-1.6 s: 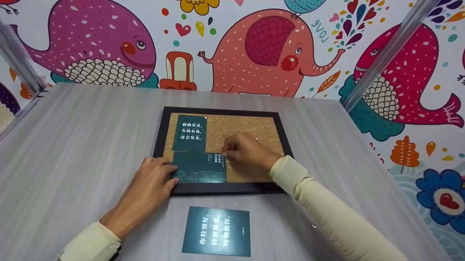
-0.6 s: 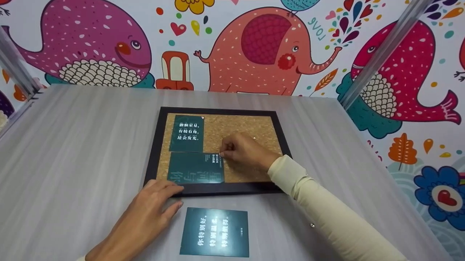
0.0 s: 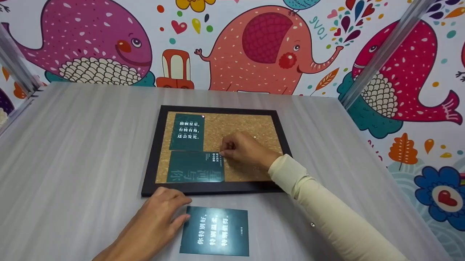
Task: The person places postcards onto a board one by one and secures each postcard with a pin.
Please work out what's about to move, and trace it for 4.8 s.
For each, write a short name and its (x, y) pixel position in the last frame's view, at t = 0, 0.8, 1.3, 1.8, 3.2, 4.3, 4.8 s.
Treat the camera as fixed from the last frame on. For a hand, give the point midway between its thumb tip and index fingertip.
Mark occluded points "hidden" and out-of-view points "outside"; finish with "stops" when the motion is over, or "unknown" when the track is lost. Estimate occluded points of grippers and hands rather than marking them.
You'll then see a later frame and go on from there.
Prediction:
dark green postcard with white text: (215, 231) (215, 231) (214, 230) (213, 226) (198, 206) (185, 185) (184, 179)
left hand: (191, 214) (198, 225) (197, 226) (198, 222) (178, 193) (162, 178) (161, 174)

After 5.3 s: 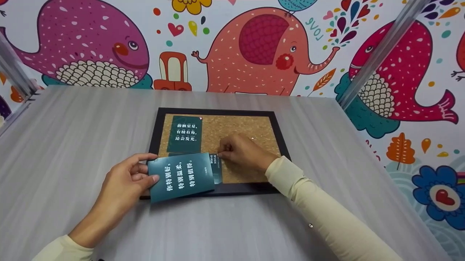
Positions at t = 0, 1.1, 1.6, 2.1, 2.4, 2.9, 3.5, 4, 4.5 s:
dark green postcard with white text: (181, 176) (180, 163) (180, 159) (181, 152) (183, 149) (184, 145) (187, 140) (191, 138) (196, 136)
left hand: (157, 172) (157, 160) (158, 155) (160, 147) (162, 144) (162, 140) (166, 136) (172, 133) (177, 130)

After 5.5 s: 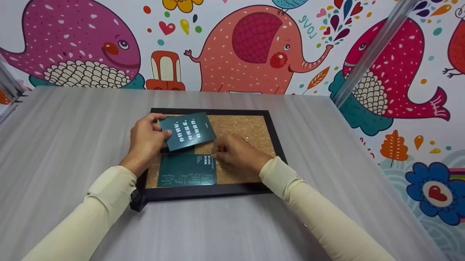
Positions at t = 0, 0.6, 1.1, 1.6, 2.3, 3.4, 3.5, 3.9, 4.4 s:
dark green postcard with white text: (187, 131) (197, 128) (203, 127) (207, 126) (212, 127) (217, 127) (217, 127) (217, 127) (220, 129)
left hand: (167, 127) (178, 123) (185, 122) (188, 123) (195, 122) (198, 123) (198, 123) (198, 126) (203, 129)

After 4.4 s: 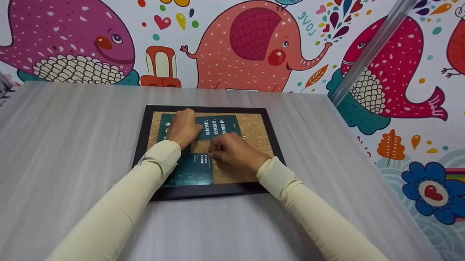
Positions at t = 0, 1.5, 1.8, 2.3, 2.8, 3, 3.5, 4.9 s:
right hand: (209, 159) (208, 158) (208, 159) (214, 164) (222, 171) (224, 174) (229, 178) (259, 189)

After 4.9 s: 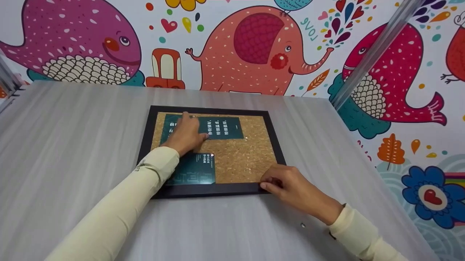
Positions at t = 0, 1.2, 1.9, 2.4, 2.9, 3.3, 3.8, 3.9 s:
right hand: (260, 189) (281, 209) (287, 213) (289, 218) (293, 222) (295, 226) (300, 231) (301, 230)

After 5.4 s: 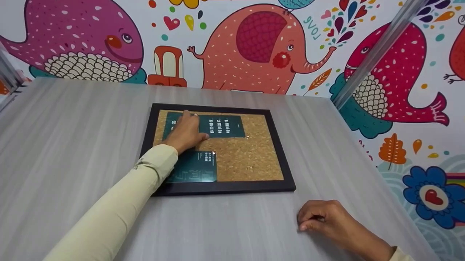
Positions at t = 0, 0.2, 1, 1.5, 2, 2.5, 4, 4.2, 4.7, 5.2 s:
small metal pin: (300, 229) (299, 220) (294, 215) (293, 209) (290, 197) (285, 191) (279, 174) (278, 172) (278, 168) (277, 165)
right hand: (299, 230) (297, 226) (292, 220) (292, 215) (288, 202) (285, 196) (279, 180) (278, 178) (277, 174) (276, 171)

